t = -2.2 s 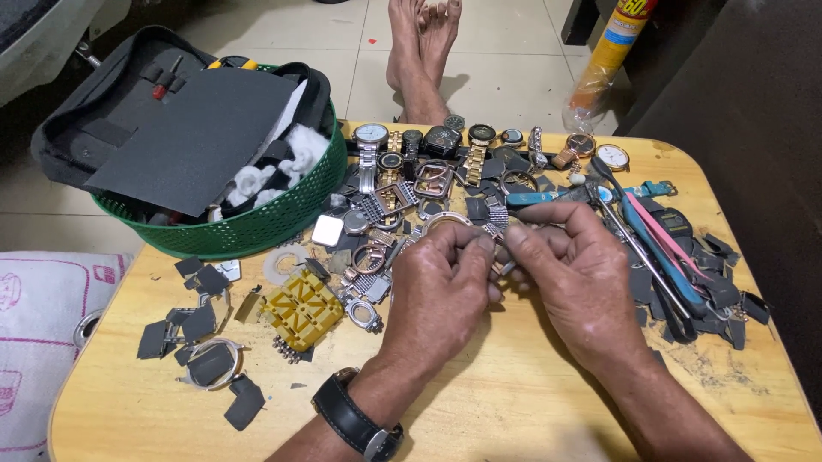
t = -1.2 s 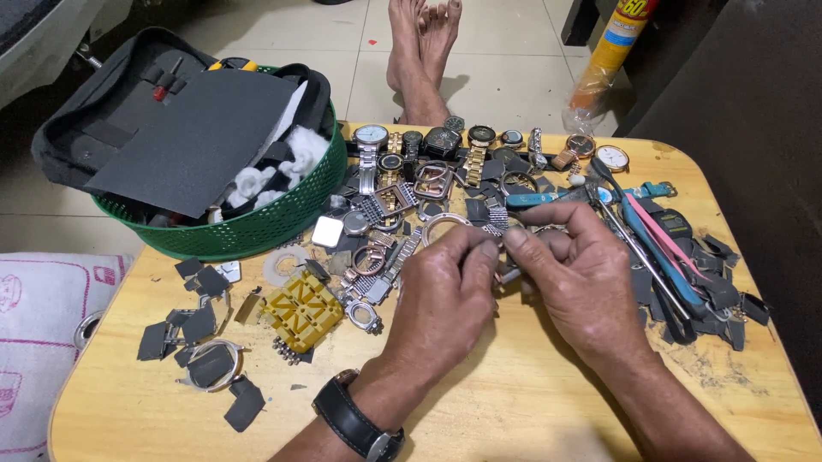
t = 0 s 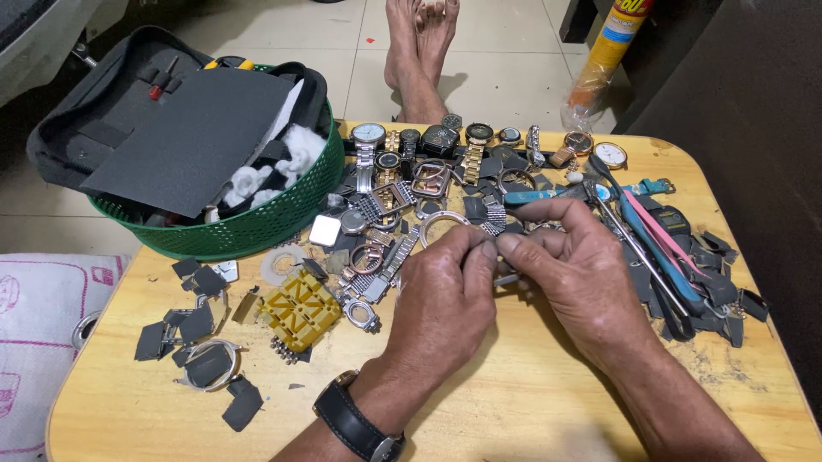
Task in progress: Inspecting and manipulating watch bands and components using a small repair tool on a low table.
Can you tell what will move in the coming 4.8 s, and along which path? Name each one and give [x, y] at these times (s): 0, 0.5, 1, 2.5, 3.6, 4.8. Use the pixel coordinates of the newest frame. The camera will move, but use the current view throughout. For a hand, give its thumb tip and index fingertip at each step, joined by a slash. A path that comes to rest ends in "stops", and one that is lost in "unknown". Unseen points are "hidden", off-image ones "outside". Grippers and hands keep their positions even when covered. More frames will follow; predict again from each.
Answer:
square watch case with metal link band: [498, 253] [498, 252] [493, 244] [496, 245] [492, 243] [492, 237]
left hand: [490, 252]/[499, 256] [491, 255]/[496, 259] [483, 252]/[493, 254] [487, 244]/[490, 226] [480, 256]/[482, 225] [479, 243]/[488, 229]
right hand: [513, 248]/[520, 210] [513, 245]/[520, 214] [504, 256]/[516, 213] [513, 246]/[506, 217] [503, 258]/[501, 216] [498, 256]/[498, 217]

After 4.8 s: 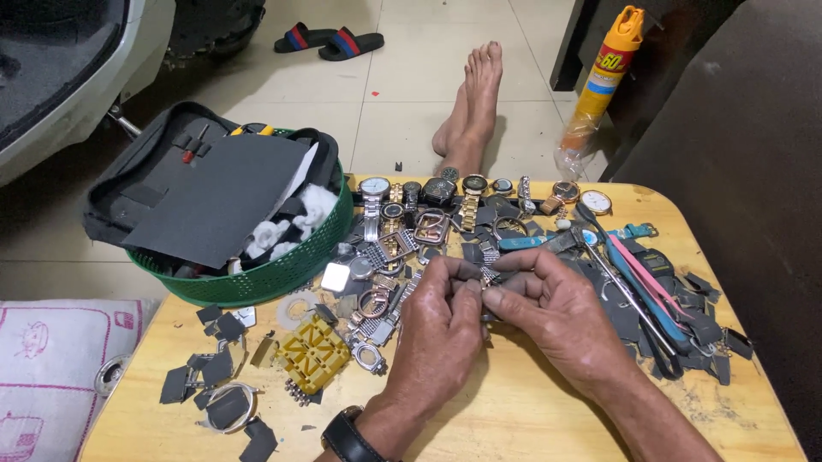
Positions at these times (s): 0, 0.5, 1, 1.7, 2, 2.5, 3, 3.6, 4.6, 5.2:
square watch case with metal link band: [488, 285] [489, 294] [488, 287] [497, 296] [497, 296] [492, 287] [489, 288] [487, 285] [491, 289] [501, 297]
left hand: [475, 291]/[484, 278] [476, 291]/[487, 281] [472, 289]/[481, 279] [483, 297]/[488, 282] [485, 298]/[492, 282] [479, 294]/[479, 273] [475, 291]/[475, 271] [471, 287]/[474, 270] [480, 294]/[482, 271] [491, 297]/[493, 278]
right hand: [494, 302]/[493, 266] [499, 293]/[497, 272] [497, 300]/[497, 268] [508, 285]/[508, 265] [505, 287]/[509, 268] [503, 294]/[507, 265] [497, 299]/[500, 272] [499, 299]/[502, 273] [502, 297]/[506, 265] [511, 288]/[511, 258]

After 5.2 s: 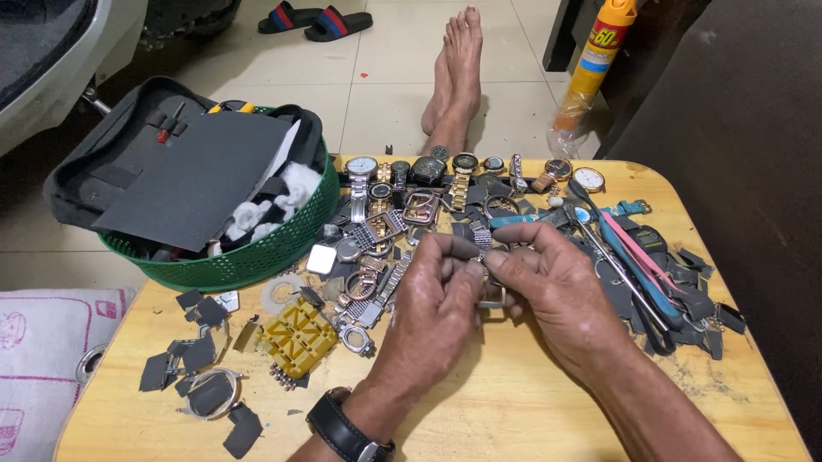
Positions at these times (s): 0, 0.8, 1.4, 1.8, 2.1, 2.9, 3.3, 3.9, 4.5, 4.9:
right hand: [497, 264]/[497, 234] [495, 256]/[497, 246] [497, 260]/[496, 240] [493, 265]/[493, 241] [491, 269]/[490, 241] [491, 264]/[490, 250] [495, 262]/[492, 248] stops

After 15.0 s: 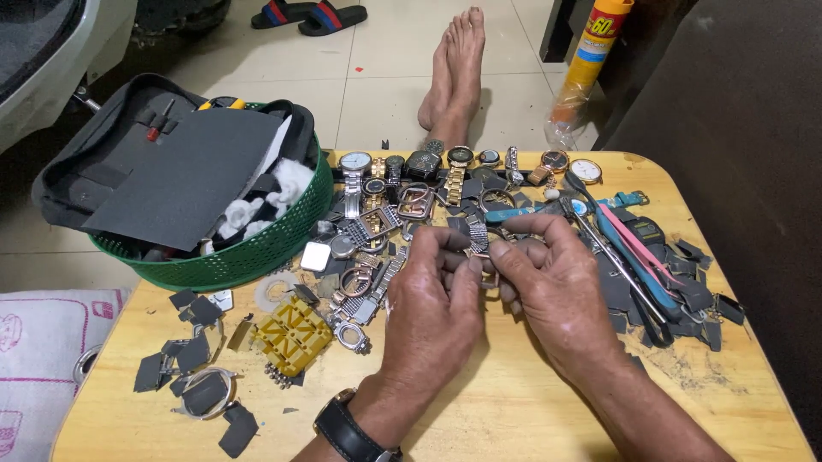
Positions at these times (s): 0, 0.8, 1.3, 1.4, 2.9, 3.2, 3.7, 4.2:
right hand: [498, 253]/[505, 226] [501, 247]/[506, 230] [503, 246]/[506, 230] [496, 254]/[500, 233] [500, 251]/[496, 237] [498, 253]/[498, 232] [500, 247]/[499, 232] [485, 270]/[489, 232]

